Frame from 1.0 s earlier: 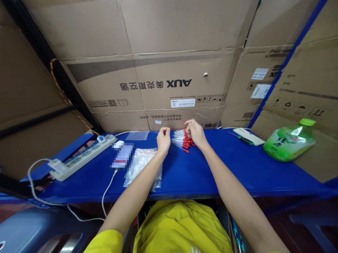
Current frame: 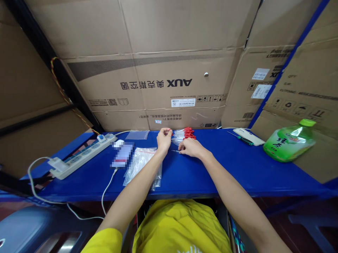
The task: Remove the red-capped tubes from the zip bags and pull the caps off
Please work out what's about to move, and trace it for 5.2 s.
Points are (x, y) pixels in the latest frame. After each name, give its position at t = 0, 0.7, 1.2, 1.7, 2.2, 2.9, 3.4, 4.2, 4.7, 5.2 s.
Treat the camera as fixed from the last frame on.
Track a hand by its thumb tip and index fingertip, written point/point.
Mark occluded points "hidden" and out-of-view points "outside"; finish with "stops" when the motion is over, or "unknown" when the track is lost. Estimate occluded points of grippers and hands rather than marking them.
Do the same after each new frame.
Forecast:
small red cap: (170, 131) (183, 133) (202, 140) (202, 144) (201, 142) (201, 142) (201, 142) (201, 142) hidden hidden
clear thin tube: hidden hidden hidden hidden (180, 138) (188, 125) (185, 133) (189, 133) (191, 131) (189, 133)
left hand: (171, 131)/(171, 130) (186, 137)/(183, 136) (188, 150)/(191, 150) (188, 151)/(190, 151) (185, 136)/(187, 131) (183, 132)/(181, 133) (182, 137)/(185, 138) (183, 138)/(186, 142) (185, 140)/(190, 135) (184, 139)/(193, 135)
right hand: (181, 153)/(179, 152) (187, 138)/(185, 135) (203, 145)/(203, 142) (202, 145)/(203, 141) (198, 141)/(201, 139) (184, 129)/(184, 140) (186, 128)/(182, 139) (187, 129)/(185, 141) (187, 128)/(184, 138) (185, 129)/(182, 139)

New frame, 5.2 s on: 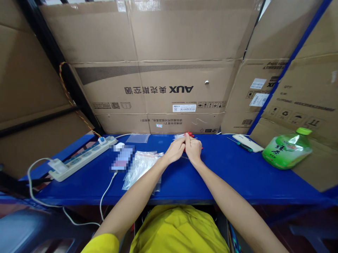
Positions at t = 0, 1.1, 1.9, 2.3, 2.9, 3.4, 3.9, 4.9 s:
clear thin tube: (190, 138) (191, 138) (196, 135) (191, 141) (190, 138) (180, 150) (179, 155) (185, 157)
small red cap: (185, 141) (185, 140) (189, 141) (188, 144) (180, 136) (168, 135) (173, 138) (183, 142)
left hand: (185, 144)/(194, 139) (185, 143)/(194, 139) (190, 144)/(188, 149) (190, 147)/(186, 152) (182, 137)/(183, 138) (169, 135)/(169, 135) (174, 138)/(173, 138) (184, 141)/(182, 142)
right hand: (186, 134)/(182, 144) (187, 135)/(185, 145) (192, 131)/(193, 143) (185, 133)/(191, 142) (192, 131)/(190, 135) (182, 152)/(180, 151) (183, 154)/(182, 154) (185, 144)/(185, 140)

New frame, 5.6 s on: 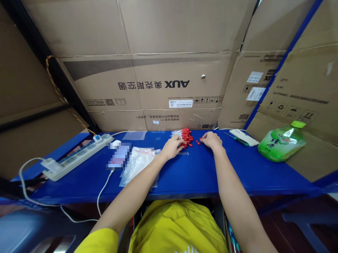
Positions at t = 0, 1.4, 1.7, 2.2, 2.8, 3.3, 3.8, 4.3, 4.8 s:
clear thin tube: hidden (180, 126) (188, 128) (186, 131) (183, 135) (187, 133) (185, 136) (188, 132) (188, 131)
small red cap: hidden (173, 129) (182, 133) (181, 136) (179, 137) (184, 138) (184, 139) (180, 135) (181, 133)
left hand: (183, 147)/(186, 144) (172, 127)/(170, 129) (185, 136)/(184, 138) (182, 139)/(185, 140) (180, 138)/(186, 140) (185, 138)/(184, 144) (186, 140)/(186, 144) (181, 136)/(176, 143) (180, 133)/(181, 139)
right hand: (201, 140)/(202, 140) (185, 133)/(186, 137) (184, 128)/(184, 138) (181, 132)/(182, 141) (180, 133)/(181, 142) (183, 130)/(188, 138) (183, 130)/(190, 138) (185, 129)/(186, 140) (183, 129)/(186, 137)

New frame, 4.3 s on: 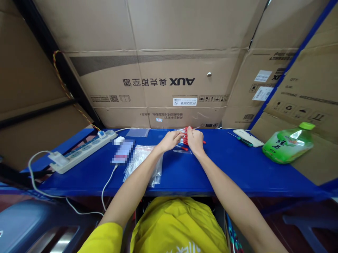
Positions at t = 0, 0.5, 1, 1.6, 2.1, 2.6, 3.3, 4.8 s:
left hand: (185, 134)/(179, 141) (184, 131)/(185, 137) (183, 135)/(188, 136) (184, 135)/(186, 139) (185, 137)/(191, 136) (187, 135)/(188, 139) (191, 138)/(195, 141) (186, 137)/(187, 140)

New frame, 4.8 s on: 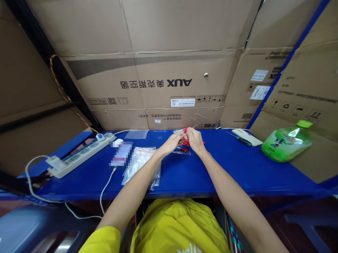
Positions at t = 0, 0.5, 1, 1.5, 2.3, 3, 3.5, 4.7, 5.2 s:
clear thin tube: (189, 131) (189, 131) (184, 131) (174, 129) (175, 134) (176, 135) (177, 133) (174, 133) (176, 135)
small red cap: (184, 136) (184, 136) (185, 131) (183, 131) (181, 136) (182, 136) (182, 134) (184, 133) (206, 126)
left hand: (184, 138)/(185, 140) (184, 141)/(184, 142) (185, 133)/(187, 135) (175, 124)/(177, 128) (180, 129)/(178, 133) (183, 133)/(178, 140) (181, 130)/(175, 138) (176, 123)/(172, 136) (183, 136)/(180, 138)
right hand: (188, 127)/(188, 137) (186, 129)/(186, 138) (186, 127)/(186, 134) (180, 132)/(181, 132) (181, 136)/(179, 138) (183, 137)/(181, 140) (182, 136)/(180, 139) (185, 134)/(183, 136) (202, 128)/(202, 128)

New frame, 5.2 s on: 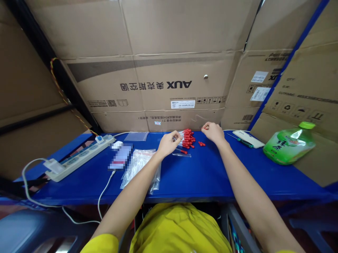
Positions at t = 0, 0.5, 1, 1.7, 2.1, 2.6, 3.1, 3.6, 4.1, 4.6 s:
small red cap: (206, 128) (204, 141) (204, 141) hidden hidden hidden hidden hidden hidden hidden
red-capped clear tube: (180, 150) (180, 150) (180, 150) (180, 150) (180, 151) (181, 140) stops
left hand: (183, 138)/(181, 141) (182, 136)/(179, 143) (182, 136)/(179, 143) (185, 140)/(181, 146) (180, 150)/(181, 148) (180, 140)/(179, 139) (179, 138)/(179, 139) (181, 140)/(181, 144) stops
right hand: (203, 130)/(202, 130) (203, 139)/(206, 141) (204, 140)/(205, 141) (185, 144)/(184, 143) (193, 141)/(193, 142) (193, 149)/(192, 150) (186, 147)/(188, 147) (183, 142)/(183, 141) stops

